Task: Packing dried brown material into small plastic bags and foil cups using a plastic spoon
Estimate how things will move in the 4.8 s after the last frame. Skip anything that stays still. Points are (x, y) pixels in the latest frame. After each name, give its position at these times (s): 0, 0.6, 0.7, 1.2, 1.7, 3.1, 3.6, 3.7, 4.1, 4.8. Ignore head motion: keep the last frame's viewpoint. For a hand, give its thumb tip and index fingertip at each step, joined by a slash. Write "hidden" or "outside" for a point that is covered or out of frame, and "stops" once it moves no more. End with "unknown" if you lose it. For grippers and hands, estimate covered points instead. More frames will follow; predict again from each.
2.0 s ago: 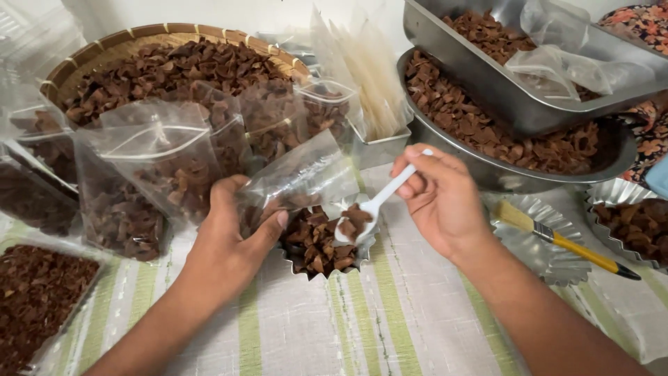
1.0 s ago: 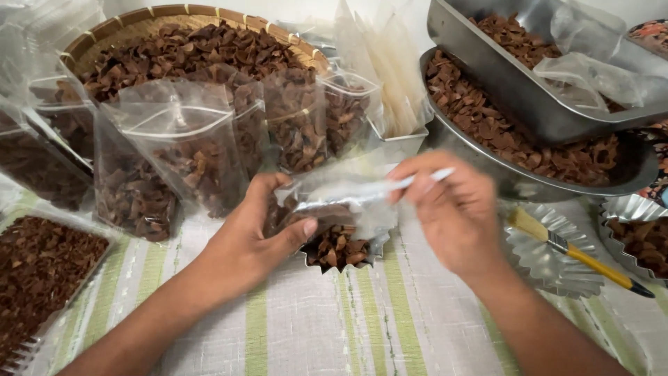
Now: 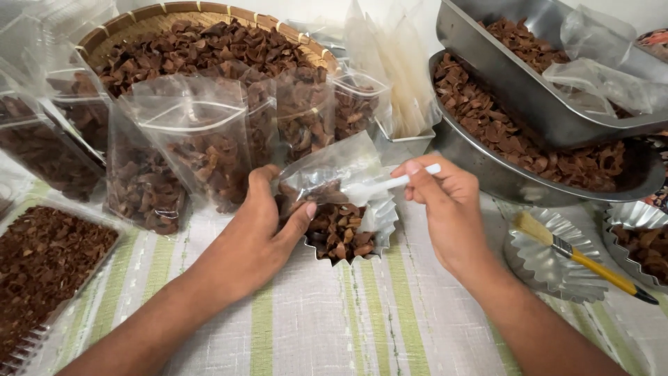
white plastic spoon: (388, 184) (384, 189) (388, 189) (401, 182) (380, 202) (436, 174) (421, 178) (423, 177) (422, 176) (404, 184)
left hand: (313, 205)/(280, 173) (305, 195)/(279, 175) (306, 196)/(282, 177) (306, 194)/(279, 173) (311, 206)/(278, 176) (309, 206)/(284, 177) (311, 207)/(292, 183) (310, 208)/(291, 184) (306, 204)/(291, 184) (308, 205)/(298, 194)
right hand: (412, 166)/(395, 175) (413, 168)/(403, 175) (421, 161)/(409, 171) (437, 156)/(422, 164) (396, 180)/(385, 192) (474, 142)/(461, 153) (460, 147)/(447, 158) (462, 146)/(451, 157) (462, 145)/(449, 159) (442, 154)/(419, 169)

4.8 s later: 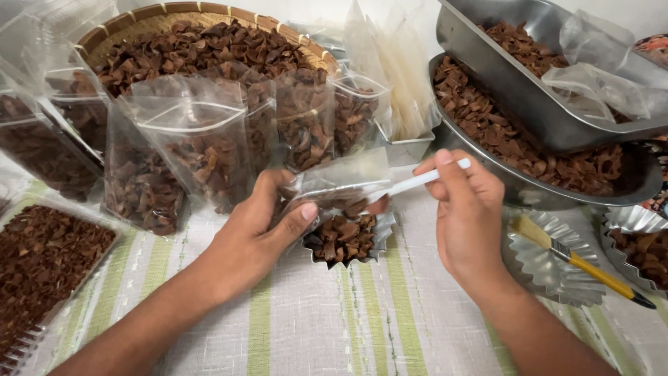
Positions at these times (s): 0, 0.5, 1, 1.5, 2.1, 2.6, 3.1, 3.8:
white plastic spoon: (405, 185) (366, 208) (382, 191) (367, 205) (384, 194) (409, 185) (405, 192) (398, 185)
small clear plastic bag, partly filled: (334, 184) (335, 183) (334, 179) (335, 180) (327, 170) (329, 180) (336, 194) (338, 189)
left hand: (310, 205)/(300, 195) (307, 201)/(300, 187) (306, 201)/(299, 184) (306, 200)/(297, 182) (301, 194)/(288, 171) (306, 199)/(288, 170) (314, 214)/(302, 183) (313, 207)/(306, 190)
right hand: (444, 156)/(421, 170) (387, 201)/(362, 201) (410, 174)/(390, 184) (386, 184)/(369, 198) (421, 164)/(404, 177) (454, 148)/(433, 163) (450, 152)/(430, 168) (441, 152)/(419, 167)

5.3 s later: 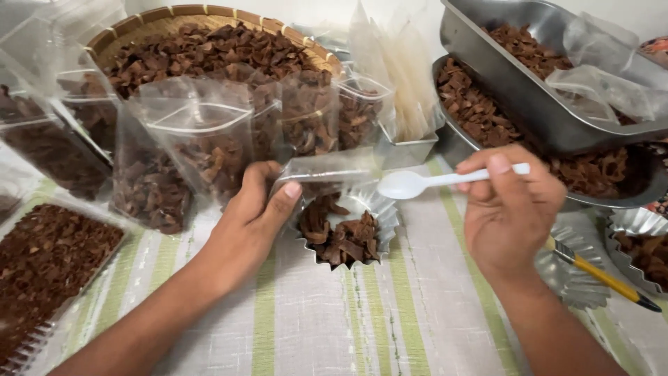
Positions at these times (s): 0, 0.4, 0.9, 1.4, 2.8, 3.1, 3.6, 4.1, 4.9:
white plastic spoon: (447, 179) (397, 197) (379, 211) (387, 199) (394, 204) (408, 187) (439, 178) (402, 188) (430, 184)
small clear plastic bag, partly filled: (326, 172) (334, 185) (333, 188) (327, 173) (349, 215) (341, 190) (323, 171) (332, 207) (311, 155)
left hand: (293, 185)/(286, 175) (312, 200)/(284, 176) (311, 201)/(292, 183) (293, 190)/(292, 181) (327, 231)/(311, 219) (317, 205)/(310, 193) (298, 197)/(294, 182) (320, 228)/(308, 197) (271, 188)/(298, 186)
right hand: (496, 160)/(471, 165) (421, 172)/(403, 188) (397, 184)/(384, 198) (420, 169)/(404, 182) (423, 168)/(406, 187) (448, 158)/(436, 168) (490, 147)/(475, 162) (448, 168)/(430, 177) (472, 169)/(452, 176)

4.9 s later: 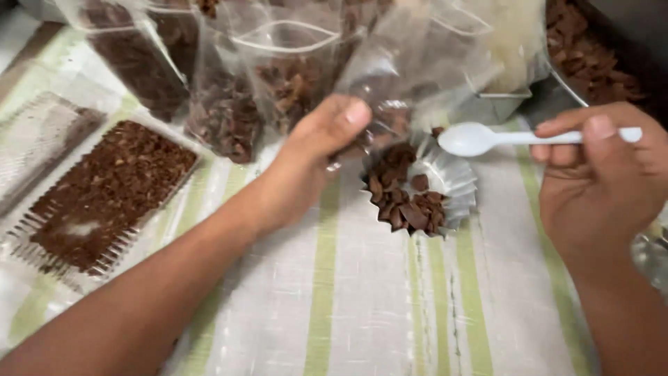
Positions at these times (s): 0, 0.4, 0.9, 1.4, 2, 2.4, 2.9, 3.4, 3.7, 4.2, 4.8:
white plastic spoon: (527, 138) (508, 138) (500, 124) (475, 147) (482, 139) (472, 137) (569, 112) (565, 127) (498, 154) (494, 154) (475, 186)
small clear plastic bag, partly filled: (405, 84) (404, 79) (427, 119) (416, 155) (425, 148) (424, 158) (399, 129) (404, 119) (405, 121) (405, 124) (412, 128)
left hand: (360, 114)/(379, 122) (356, 123)/(371, 110) (382, 164)/(380, 133) (391, 166)/(391, 136) (385, 129)/(400, 122) (414, 229)/(402, 117) (373, 165)/(363, 125) (383, 155)/(357, 120) (385, 157)/(357, 122) (373, 161)/(358, 130) (375, 165)/(368, 135)
right hand: (592, 123)/(558, 130) (551, 131)/(522, 130) (546, 126)/(525, 130) (520, 137)/(480, 134) (509, 142)/(471, 128) (515, 138)/(478, 132) (632, 98)/(604, 106) (607, 102)/(585, 113) (523, 131)/(500, 140) (542, 125)/(514, 139) (484, 194)/(483, 187)

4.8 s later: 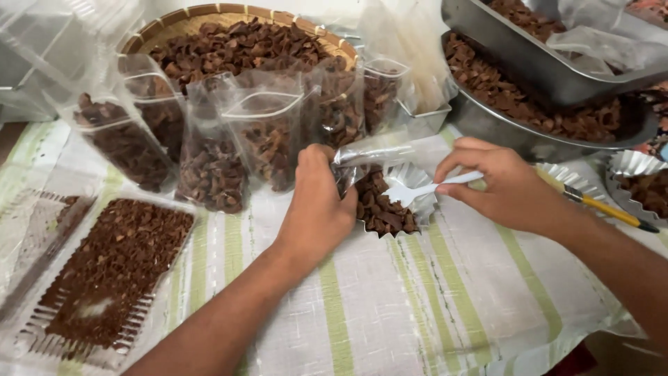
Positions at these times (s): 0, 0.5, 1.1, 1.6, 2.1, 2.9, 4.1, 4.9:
white plastic spoon: (430, 188) (419, 173) (404, 179) (432, 181) (466, 138) (492, 127) (418, 187) (466, 123)
small clear plastic bag, partly filled: (372, 155) (376, 150) (372, 154) (368, 150) (373, 151) (367, 140) stops
left hand: (350, 189)/(338, 167) (355, 184)/(339, 158) (351, 187)/(339, 157) (351, 177)/(333, 148) (351, 180)/(339, 150) (345, 177)/(329, 142) stops
right hand: (438, 192)/(436, 187) (446, 173)/(431, 171) (417, 184)/(396, 176) (449, 184)/(433, 173) (484, 152)/(468, 140) (500, 119)/(501, 128) (430, 190)/(421, 186) (480, 121)/(474, 123)

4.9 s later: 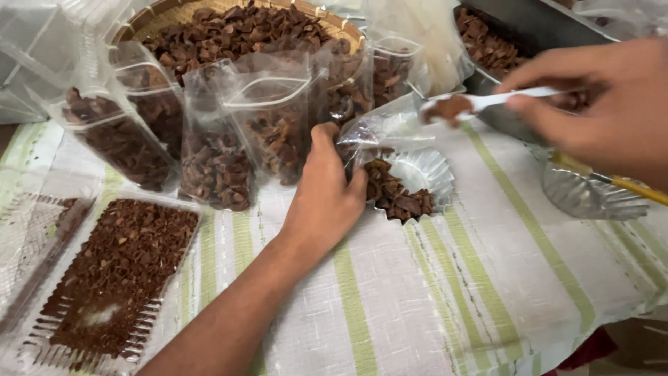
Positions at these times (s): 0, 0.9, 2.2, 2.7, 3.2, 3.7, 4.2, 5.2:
white plastic spoon: (491, 100) (436, 164) (452, 173) (502, 119) (512, 101) (451, 197) (434, 180) (469, 107)
left hand: (360, 171)/(343, 131) (362, 171)/(343, 138) (358, 171)/(342, 134) (359, 174)/(342, 135) (362, 165)/(350, 141) (357, 177)/(350, 146) (362, 172)/(350, 142) (363, 164)/(350, 138)
right hand: (507, 97)/(499, 100) (485, 144)/(457, 161) (470, 175)/(455, 171) (519, 118)/(509, 108) (526, 101)/(517, 90) (468, 192)/(457, 202) (445, 183)/(430, 175) (483, 115)/(467, 104)

